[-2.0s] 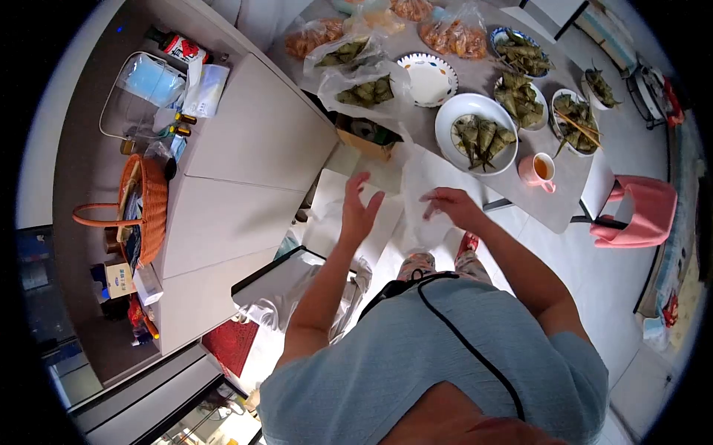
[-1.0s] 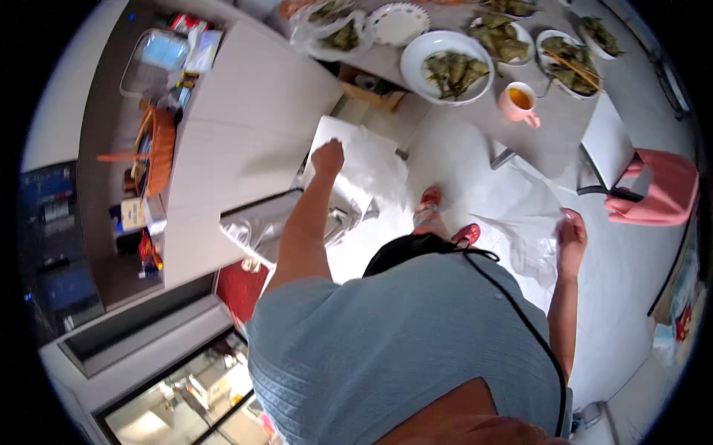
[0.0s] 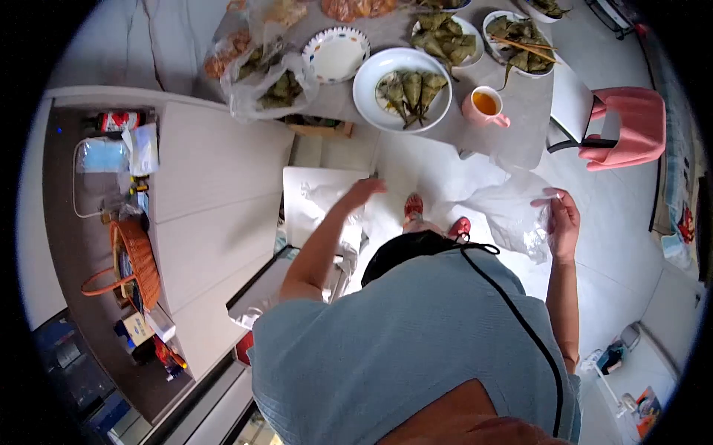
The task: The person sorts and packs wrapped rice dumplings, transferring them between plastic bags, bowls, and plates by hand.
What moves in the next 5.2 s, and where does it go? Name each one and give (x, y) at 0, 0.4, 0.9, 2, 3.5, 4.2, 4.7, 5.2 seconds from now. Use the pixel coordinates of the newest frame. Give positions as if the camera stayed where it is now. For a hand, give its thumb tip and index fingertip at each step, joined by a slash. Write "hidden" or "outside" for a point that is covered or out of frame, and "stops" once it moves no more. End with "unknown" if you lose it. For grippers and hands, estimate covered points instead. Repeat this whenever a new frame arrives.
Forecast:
clear plastic bag: (516, 214) (571, 229) (625, 248) (684, 208) (657, 60) (615, 10) outside outside
left hand: (380, 191)/(384, 190) (548, 198)/(549, 204) (622, 218)/(620, 214) (694, 190)/(687, 192) unknown
right hand: (556, 198)/(548, 190) (605, 223)/(597, 218) (648, 248)/(648, 243) (684, 226)/(687, 228) unknown

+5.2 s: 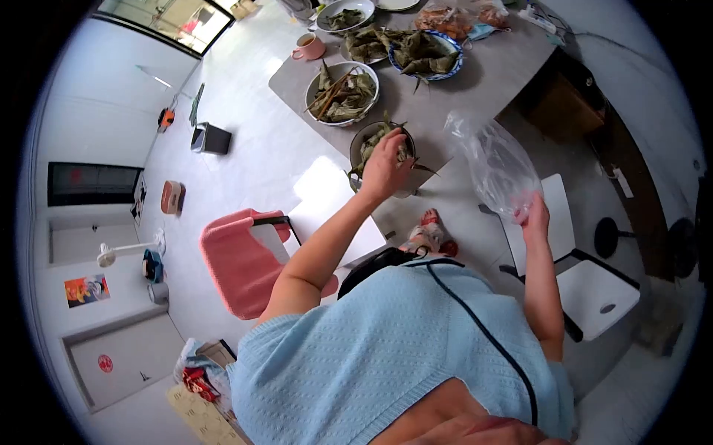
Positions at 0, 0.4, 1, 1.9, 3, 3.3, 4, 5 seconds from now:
clear plastic bag: (498, 165) (442, 111) (440, 88) (455, 82) (452, 88) (451, 85) (453, 87) (454, 81)
leaf-wrapped rice dumpling: hidden (435, 53) (442, 41) (451, 31) (455, 76) stops
leaf-wrapped rice dumpling: hidden hidden hidden (424, 26) (412, 40) (417, 29) (453, 75) (447, 79)
left hand: (412, 161)/(406, 137) (433, 138)/(440, 123) (447, 122)/(448, 122) (434, 101)/(417, 108) (430, 121)/(431, 125) (431, 116)/(428, 125) (464, 101)/(460, 99) (441, 95)/(436, 93)
right hand: (535, 193)/(523, 191) (485, 113)/(477, 119) (448, 56)/(442, 45) (447, 31)/(439, 43) (413, 38)/(400, 30) (414, 31)/(408, 34) (457, 79)/(441, 73) (441, 58)/(431, 52)

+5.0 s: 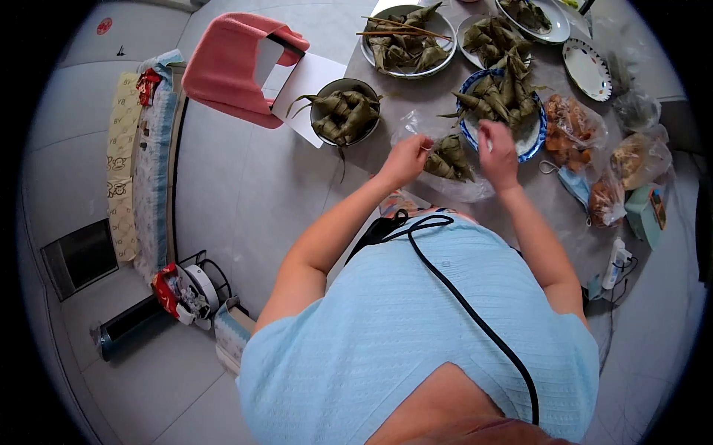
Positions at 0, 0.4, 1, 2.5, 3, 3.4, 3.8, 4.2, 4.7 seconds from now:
leaf-wrapped rice dumpling: (494, 98) (494, 98) (448, 134) (438, 167) (453, 169) (462, 171) stops
leaf-wrapped rice dumpling: (513, 127) (513, 127) (513, 127) (513, 127) (513, 127) (513, 127) (514, 121) (506, 144) (438, 182)
left hand: (427, 150)/(429, 144) (428, 153)/(430, 145) (452, 139)/(452, 123) (403, 135)/(398, 130) (428, 189)/(435, 178) (432, 199)/(434, 194) (434, 188)/(435, 180) (432, 193)/(434, 187) (423, 202)/(428, 197)
right hand: (481, 137)/(483, 122) (505, 100)/(507, 97) (470, 151)/(461, 147) (444, 180)/(445, 158) (459, 183)/(457, 160) (475, 170)/(476, 161) (507, 125)/(526, 121) (507, 140)/(501, 134) (455, 183)/(446, 175)

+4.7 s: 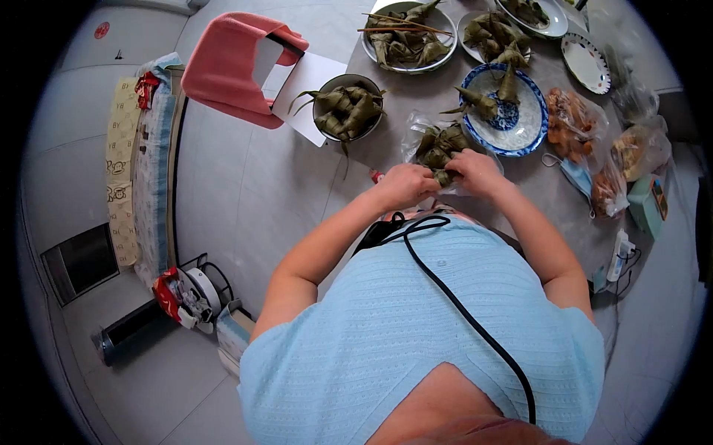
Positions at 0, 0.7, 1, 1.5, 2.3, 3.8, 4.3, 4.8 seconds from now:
leaf-wrapped rice dumpling: (480, 105) (483, 97) (448, 139) (453, 137) hidden hidden hidden hidden
leaf-wrapped rice dumpling: (508, 86) (508, 86) (508, 86) (507, 85) (468, 119) (501, 119) stops
leaf-wrapped rice dumpling: hidden hidden (355, 105) (355, 105) (355, 105) (348, 102) (339, 103) (426, 118)
left hand: (429, 195)/(434, 190) (425, 189)/(429, 185) (423, 189)/(430, 185) (423, 191)/(427, 188) (419, 190)/(424, 187) (349, 113)/(350, 108) (350, 115)/(351, 98) (437, 133)/(447, 119)
right hand: (460, 176)/(451, 168) (483, 93)/(485, 89) (450, 150)/(453, 144) (498, 99)/(506, 94) (475, 121)/(469, 122) (494, 154)/(494, 140) (488, 163)/(495, 150) (492, 166)/(493, 165)

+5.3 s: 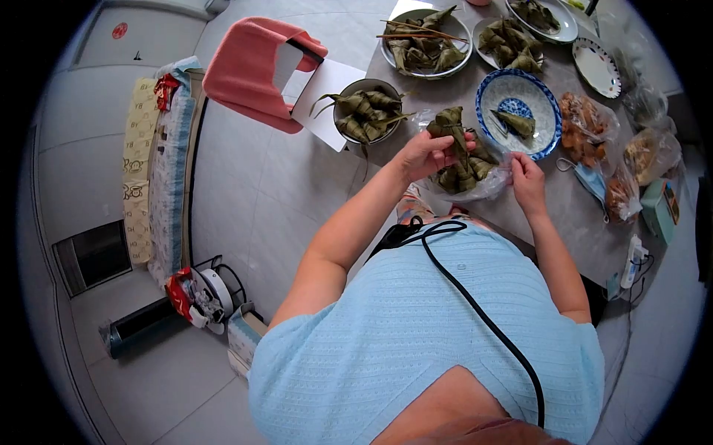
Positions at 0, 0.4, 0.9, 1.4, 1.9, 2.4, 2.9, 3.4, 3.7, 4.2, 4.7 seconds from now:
leaf-wrapped rice dumpling: (517, 125) (517, 125) (517, 125) (517, 125) (517, 125) (517, 125) (517, 125) (517, 125) (517, 125) (514, 122) (532, 115)
leaf-wrapped rice dumpling: (448, 127) (441, 150) (436, 146) (436, 146) hidden hidden hidden hidden hidden hidden hidden
long-tailed leaf-wrapped dumpling: (350, 105) (350, 105) (350, 105) (350, 105) (350, 105) (353, 100) (339, 95) (364, 101) (380, 106) (363, 106) (363, 106)
left hand: (453, 138)/(466, 131) (436, 165)/(432, 143) (407, 157)/(394, 144) (405, 142)/(403, 146) (411, 155)/(401, 143) (362, 109)/(366, 95) (333, 87)/(343, 89) (357, 108)/(356, 91) (359, 112)/(363, 93) (379, 121)/(383, 108) (426, 124)/(428, 110)
right hand: (513, 160)/(508, 156) (516, 155)/(510, 151) (520, 161)/(518, 160) (508, 176)/(505, 165) (517, 170)/(516, 143) (481, 187)/(475, 175) (461, 177)/(456, 162) (436, 160)/(431, 147) (437, 165)/(434, 151) (521, 128)/(529, 110) (538, 116)/(529, 111)

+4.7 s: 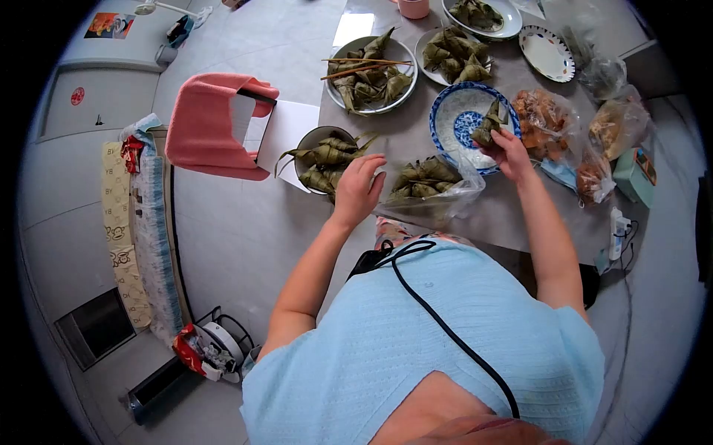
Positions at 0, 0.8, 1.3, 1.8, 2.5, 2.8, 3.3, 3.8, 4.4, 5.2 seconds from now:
leaf-wrapped rice dumpling: (488, 127) (454, 137) (447, 141) (442, 125) (435, 132) (428, 139) (424, 144) (443, 135) (473, 140) (469, 139)
left hand: (383, 175)/(383, 162) (445, 138)/(441, 125) (438, 158)/(435, 130) (441, 149)/(447, 138) (407, 139)/(407, 131) (396, 138)/(398, 138) (382, 139)/(389, 139) (439, 154)/(432, 131) (454, 141)/(456, 137) (458, 148)/(458, 144)
right hand: (493, 131)/(484, 127) (464, 150)/(460, 129) (476, 136)/(460, 132) (457, 148)/(449, 131) (436, 152)/(428, 131) (424, 157)/(416, 140) (426, 155)/(412, 145) (450, 157)/(441, 139) (486, 161)/(478, 139) (481, 159)/(480, 137)

